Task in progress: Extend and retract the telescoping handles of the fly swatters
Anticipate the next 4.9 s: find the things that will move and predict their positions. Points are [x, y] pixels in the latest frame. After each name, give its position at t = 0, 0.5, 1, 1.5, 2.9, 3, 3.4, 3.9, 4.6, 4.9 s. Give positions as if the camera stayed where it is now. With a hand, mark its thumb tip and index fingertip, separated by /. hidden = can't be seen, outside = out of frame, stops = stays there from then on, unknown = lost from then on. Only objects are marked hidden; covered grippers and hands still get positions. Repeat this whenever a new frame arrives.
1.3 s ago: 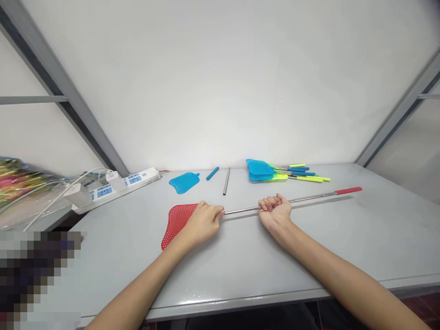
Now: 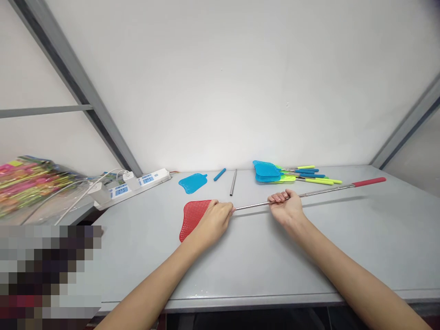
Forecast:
red telescoping fly swatter: [269, 203] [266, 202] [269, 204] [268, 212] [276, 214] [275, 214] [272, 208] [273, 208] [276, 205] [272, 211]
left hand: [234, 209]/[229, 221] [237, 209]/[230, 220] [237, 214]/[230, 227] [236, 215]/[228, 230] [245, 222]/[241, 232] [245, 221]/[241, 230] [242, 215]/[236, 224] [244, 215]/[238, 223] [242, 214]/[237, 223] [240, 219]/[235, 225]
right hand: [283, 191]/[289, 199] [285, 194]/[288, 194] [290, 193]/[295, 200] [287, 199]/[292, 210] [282, 201]/[286, 215] [282, 201]/[286, 215] [276, 198]/[278, 206] [262, 202]/[261, 207] [252, 205]/[261, 220] [251, 213]/[263, 224]

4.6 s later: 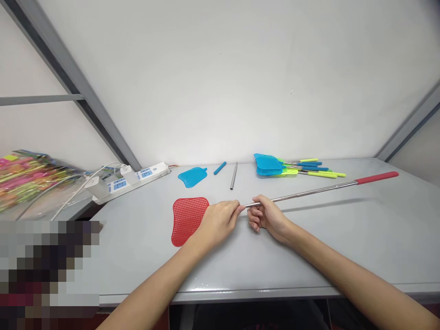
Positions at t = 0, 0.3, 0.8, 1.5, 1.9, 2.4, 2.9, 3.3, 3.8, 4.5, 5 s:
red telescoping fly swatter: [278, 199] [273, 204] [272, 207] [275, 206] [277, 204] [279, 203] [278, 204] [278, 202] [290, 207] [294, 213] [296, 214]
left hand: [242, 208]/[237, 217] [240, 213]/[236, 218] [240, 216]/[237, 220] [240, 217]/[241, 219] [245, 215]/[241, 220] [247, 213]/[244, 218] [246, 212]/[243, 218] [238, 208]/[232, 215] [235, 222]/[227, 230] [251, 227]/[240, 236] [253, 226]/[242, 235]
right hand: [253, 199]/[262, 213] [252, 207]/[264, 218] [252, 210]/[264, 219] [250, 209]/[261, 220] [250, 206]/[262, 219] [247, 206]/[261, 220] [247, 206]/[259, 219] [251, 203]/[263, 214] [268, 205]/[277, 228] [281, 211]/[302, 227] [279, 212]/[301, 231]

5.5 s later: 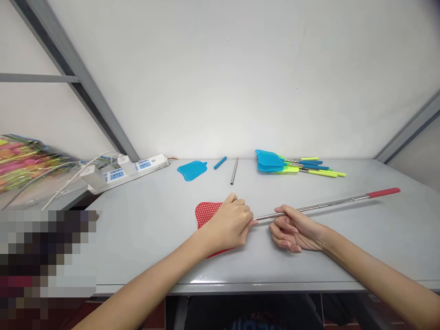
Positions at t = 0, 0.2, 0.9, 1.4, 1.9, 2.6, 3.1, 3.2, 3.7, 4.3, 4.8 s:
red telescoping fly swatter: [297, 210] [297, 211] [296, 213] [300, 212] [304, 210] [301, 209] [302, 209] [301, 209] [298, 210] [302, 214] [308, 212]
left hand: [256, 222]/[245, 230] [255, 223]/[245, 231] [250, 219]/[248, 227] [248, 226]/[233, 246] [264, 243]/[264, 247] [193, 174]/[218, 172] [219, 209]/[228, 210] [219, 206]/[230, 210] [216, 209]/[226, 207] [223, 210]/[228, 210] [232, 207]/[234, 208]
right hand: [275, 209]/[297, 229] [273, 211]/[295, 231] [267, 212]/[280, 239] [271, 204]/[280, 226] [276, 199]/[283, 222] [281, 197]/[291, 220] [274, 205]/[285, 230] [274, 205]/[284, 230] [274, 204]/[281, 228] [271, 209]/[289, 231] [266, 208]/[284, 231]

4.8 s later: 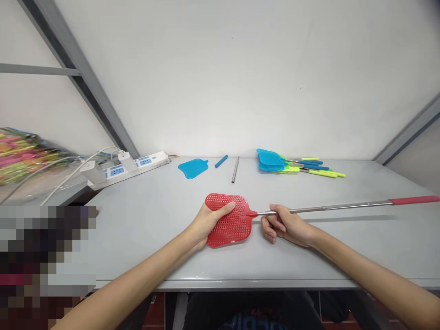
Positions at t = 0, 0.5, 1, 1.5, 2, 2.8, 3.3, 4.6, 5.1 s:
red telescoping fly swatter: [309, 209] [312, 209] [312, 205] [279, 189] [278, 183] [278, 187] stops
left hand: [235, 203]/[236, 205] [237, 203]/[240, 205] [235, 198]/[240, 199] [215, 183]/[219, 183] [214, 180]/[218, 182] [210, 175]/[219, 178] [207, 176]/[215, 179] [208, 176]/[216, 179] [209, 179]/[219, 181]
right hand: [268, 206]/[285, 228] [269, 206]/[285, 231] [273, 197]/[288, 218] [300, 178]/[306, 195] [297, 174]/[300, 184] [294, 182]/[300, 190] stops

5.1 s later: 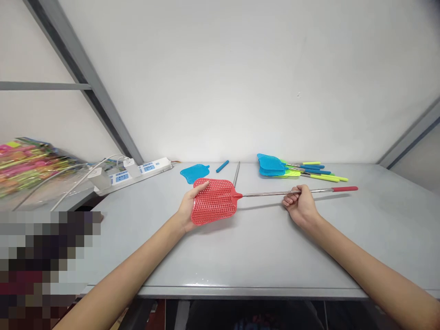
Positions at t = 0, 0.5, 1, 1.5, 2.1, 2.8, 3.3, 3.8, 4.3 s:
left hand: [210, 185]/[220, 187] [211, 185]/[217, 187] [210, 184]/[218, 186] [209, 184]/[217, 187] [209, 183]/[217, 186] [222, 194]/[233, 193] stops

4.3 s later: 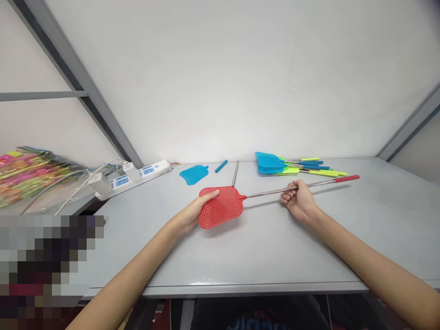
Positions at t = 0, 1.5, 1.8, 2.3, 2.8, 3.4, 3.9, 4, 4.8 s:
red telescoping fly swatter: [280, 191] [283, 191] [283, 191] [282, 190] [278, 194] [279, 200] [280, 201] [281, 201] [280, 197]
left hand: [218, 193]/[229, 194] [222, 196]/[234, 195] [225, 198]/[236, 196] [225, 197]/[233, 193] [218, 190]/[226, 191] [218, 193]/[219, 198] [221, 194]/[222, 199] [221, 194]/[224, 198] [222, 192]/[227, 197]
right hand: [291, 184]/[297, 191] [290, 183]/[297, 192] [290, 183]/[296, 192] [290, 183]/[293, 186] [300, 189]/[306, 186] [302, 192]/[309, 200] [301, 192]/[307, 202] [301, 192]/[307, 201] [299, 189]/[307, 194]

